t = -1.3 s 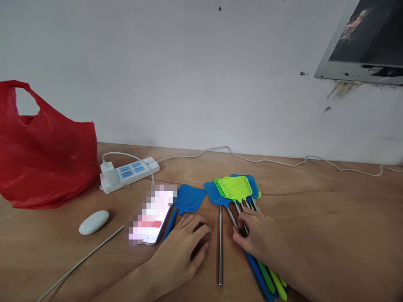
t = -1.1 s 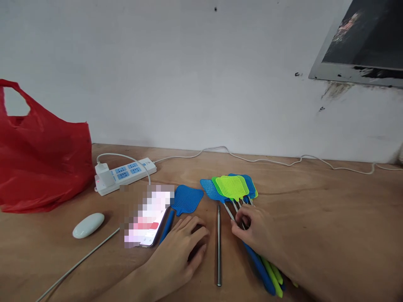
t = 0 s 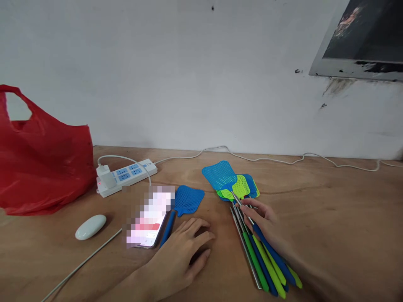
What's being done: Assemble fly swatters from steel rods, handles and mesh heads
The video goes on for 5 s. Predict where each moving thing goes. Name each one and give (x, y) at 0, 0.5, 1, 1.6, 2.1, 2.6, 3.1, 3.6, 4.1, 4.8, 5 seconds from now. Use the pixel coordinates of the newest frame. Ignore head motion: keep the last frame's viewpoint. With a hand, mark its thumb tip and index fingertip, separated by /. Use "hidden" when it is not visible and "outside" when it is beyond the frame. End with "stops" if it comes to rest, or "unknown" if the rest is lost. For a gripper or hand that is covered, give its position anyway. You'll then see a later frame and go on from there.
blue mesh swatter head: (220, 175) (254, 174) (272, 177) (267, 166) (260, 169) (248, 170) (228, 175) (218, 194) (212, 204) (209, 205) (207, 206)
telescopic steel rod: (240, 206) (242, 209) (244, 211) (256, 224) (254, 226) (257, 232) (262, 236) (278, 255) stops
blue swatter handle: (277, 260) (226, 252) (217, 241) (179, 226) (173, 218) hidden hidden hidden hidden hidden hidden
left hand: (204, 252)/(218, 246) (212, 243)/(213, 257) (213, 253)/(200, 262) (181, 226)/(173, 239) (187, 221)/(188, 207) (186, 222)/(189, 216) (176, 221)/(186, 205) (193, 219)/(193, 194) (191, 211)/(194, 202) (195, 207)/(191, 212) (193, 206)/(189, 214)
right hand: (238, 203)/(238, 206) (240, 203)/(240, 209) (249, 204)/(245, 208) (256, 197)/(253, 204) (253, 196)/(250, 205) (248, 198)/(246, 208) (245, 200)/(238, 208) (238, 213)/(245, 233) (236, 222)/(248, 243) (234, 224)/(256, 250) (232, 223)/(258, 257)

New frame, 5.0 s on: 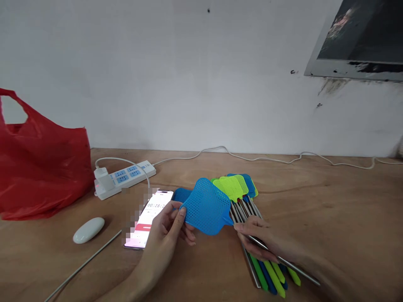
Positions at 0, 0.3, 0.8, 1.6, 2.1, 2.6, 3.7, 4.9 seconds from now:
blue mesh swatter head: (206, 206) (203, 207) (203, 207) (214, 225) (222, 207) (197, 191) (193, 200) (190, 199)
telescopic steel rod: (277, 256) (274, 255) (275, 256) (273, 244) (276, 239) (275, 238) (269, 243) (244, 228)
left hand: (192, 207)/(189, 214) (188, 205)/(184, 211) (188, 205)/(184, 210) (199, 211)/(196, 216) (209, 230)/(213, 224) (189, 205)/(190, 196) (199, 222)/(191, 207) (202, 228)/(206, 222)
right hand: (231, 222)/(258, 256) (229, 226)/(255, 260) (229, 233)/(250, 263) (233, 213)/(237, 222) (241, 204)/(246, 211) (246, 195)/(237, 202) (242, 199)/(235, 214) (243, 198)/(240, 216)

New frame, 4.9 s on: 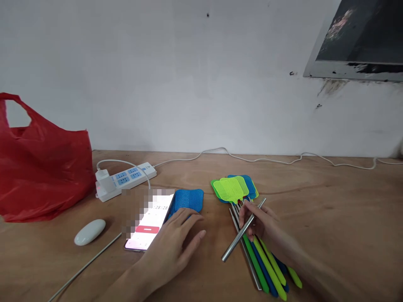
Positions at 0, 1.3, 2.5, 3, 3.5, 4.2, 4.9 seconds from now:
telescopic steel rod: (244, 230) (217, 234) (204, 257) (204, 242) (200, 255) (207, 246) (209, 255)
left hand: (202, 230)/(206, 223) (204, 239)/(204, 248) (222, 253)/(214, 270) (197, 242)/(193, 255) (205, 257)/(203, 267) (189, 249)/(183, 261) (202, 254)/(189, 265)
right hand: (243, 200)/(240, 217) (228, 231)/(234, 243) (243, 258)/(233, 266) (246, 237)/(247, 250) (223, 259)/(231, 267) (251, 248)/(255, 258) (240, 252)/(247, 264)

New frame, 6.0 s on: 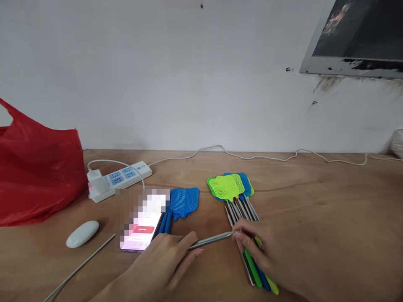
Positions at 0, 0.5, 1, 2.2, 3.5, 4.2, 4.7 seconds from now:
telescopic steel rod: (205, 242) (233, 239) (235, 250) stops
lime mesh swatter head: (224, 187) (224, 187) (224, 187) (224, 188) (198, 208) stops
telescopic steel rod: hidden hidden hidden (239, 215) (243, 242) (243, 241) (250, 218)
lime swatter handle: hidden hidden hidden (267, 258) (293, 279) (296, 281) (285, 270)
left hand: (199, 249)/(193, 259) (202, 249)/(193, 263) (201, 251)/(191, 267) (195, 245)/(186, 259) (187, 212)/(183, 221) (180, 205)/(182, 200) (185, 205)/(179, 217)
right hand: (235, 230)/(235, 244) (231, 195)/(233, 204) (223, 215)/(218, 206) (238, 213)/(243, 216) (221, 225)/(225, 245) (220, 222)/(228, 242) (234, 198)/(231, 209)

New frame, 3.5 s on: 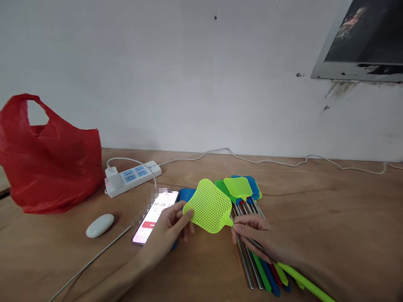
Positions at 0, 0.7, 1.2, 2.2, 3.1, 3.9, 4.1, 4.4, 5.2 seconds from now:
lime mesh swatter head: (208, 206) (206, 206) (207, 207) (209, 195) (199, 198) (195, 198) stops
telescopic steel rod: (253, 242) (254, 242) (260, 220) (258, 222) (257, 222) (249, 210) (240, 209) (238, 210) (248, 211)
lime swatter handle: (305, 283) (309, 284) (298, 273) (293, 274) (294, 275) (225, 245) (207, 224) (203, 225) (197, 217)
left hand: (199, 209)/(194, 218) (192, 203)/(192, 198) (196, 203)/(190, 214) (198, 213)/(202, 205) (195, 219)/(199, 202) (200, 222)/(204, 216) (202, 226)/(206, 222) (203, 229)/(206, 232) (199, 221)/(198, 203)
right hand: (230, 225)/(235, 245) (230, 222)/(238, 241) (244, 199)/(241, 210) (241, 202)/(233, 204) (242, 200)/(232, 208) (253, 195)/(248, 205) (247, 200)/(240, 206) (242, 205)/(237, 206) (259, 193)/(258, 200)

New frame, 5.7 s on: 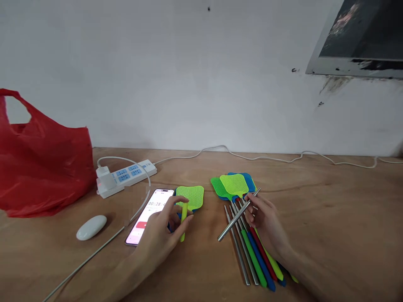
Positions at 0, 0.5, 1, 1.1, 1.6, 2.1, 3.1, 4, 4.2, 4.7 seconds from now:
telescopic steel rod: (239, 216) (236, 223) (231, 224) (224, 221) (212, 222) (208, 242) (202, 239) (205, 246) (198, 250) (204, 241)
left hand: (189, 215)/(187, 204) (186, 213)/(187, 202) (192, 222)/(196, 221) (198, 228)/(200, 229) (197, 230)/(194, 239) (191, 247)/(187, 259) (177, 244)/(173, 256) (185, 251)/(182, 263) (210, 248)/(202, 263) (190, 245)/(185, 253)
right hand: (247, 193)/(247, 201) (243, 196)/(241, 207) (244, 196)/(239, 207) (241, 199)/(238, 207) (222, 223)/(222, 226) (226, 238)/(243, 256) (248, 235)/(248, 247) (237, 243)/(236, 256) (233, 247)/(233, 261) (246, 240)/(247, 252)

